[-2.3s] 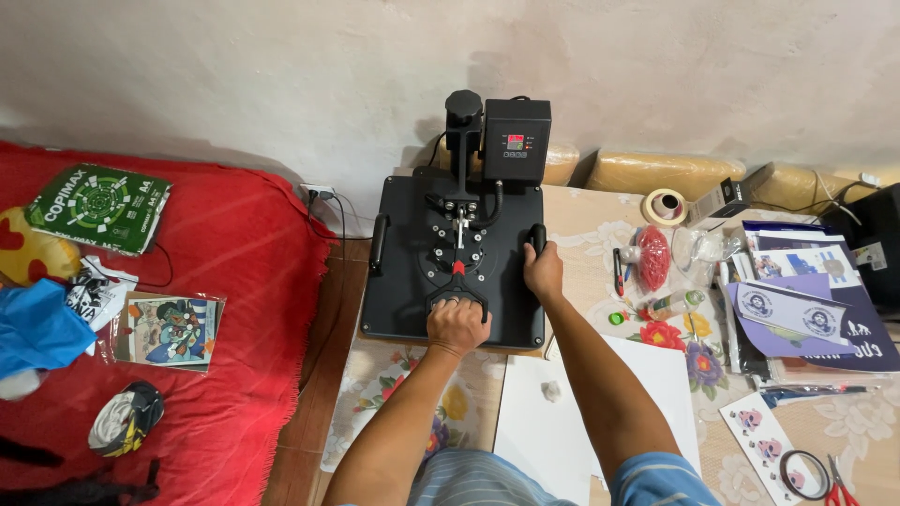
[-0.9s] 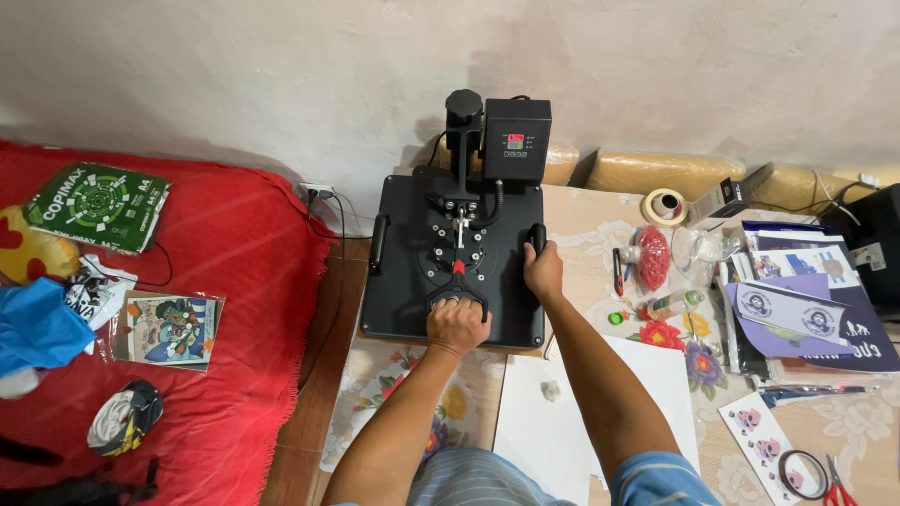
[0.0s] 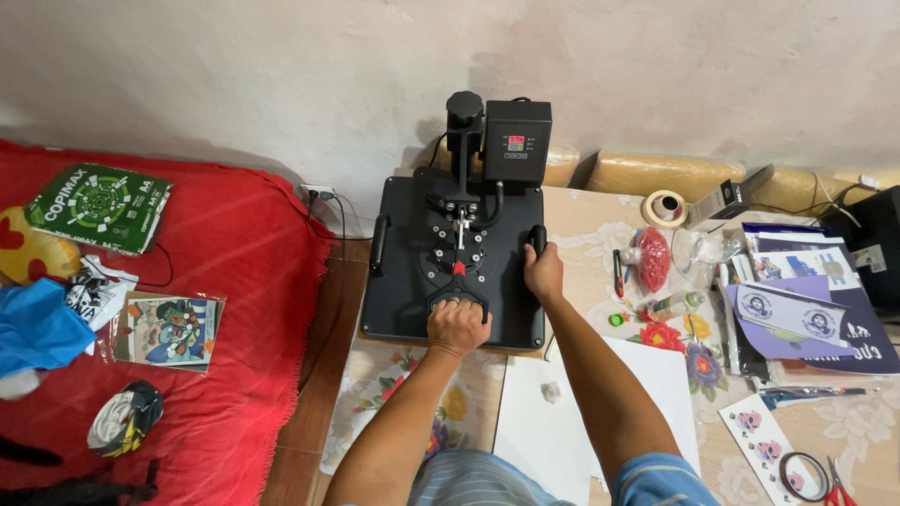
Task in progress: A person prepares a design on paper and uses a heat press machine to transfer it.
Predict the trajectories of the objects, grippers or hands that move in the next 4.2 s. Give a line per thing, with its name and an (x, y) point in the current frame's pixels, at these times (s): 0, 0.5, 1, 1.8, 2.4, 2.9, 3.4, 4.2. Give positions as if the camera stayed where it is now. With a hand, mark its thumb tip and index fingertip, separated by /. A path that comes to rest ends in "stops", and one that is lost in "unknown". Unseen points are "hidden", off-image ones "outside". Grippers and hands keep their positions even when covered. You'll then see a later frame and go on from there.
black heat press head with lever: (457, 256) (459, 252) (460, 251) (459, 248) (459, 251) (487, 251) (546, 218) (555, 200)
left hand: (482, 309)/(474, 318) (484, 309)/(475, 319) (504, 279)/(482, 298) (498, 98)/(484, 104) (371, 211)/(360, 227) (405, 255)/(404, 279) (518, 265)/(529, 278) (361, 331)/(350, 339)
right hand: (529, 243)/(540, 252) (529, 243)/(539, 252) (529, 240)/(542, 247) (529, 239)/(540, 249) (581, 308)/(588, 304) (565, 361)/(562, 360) (551, 350)/(546, 349) (542, 347)/(538, 353)

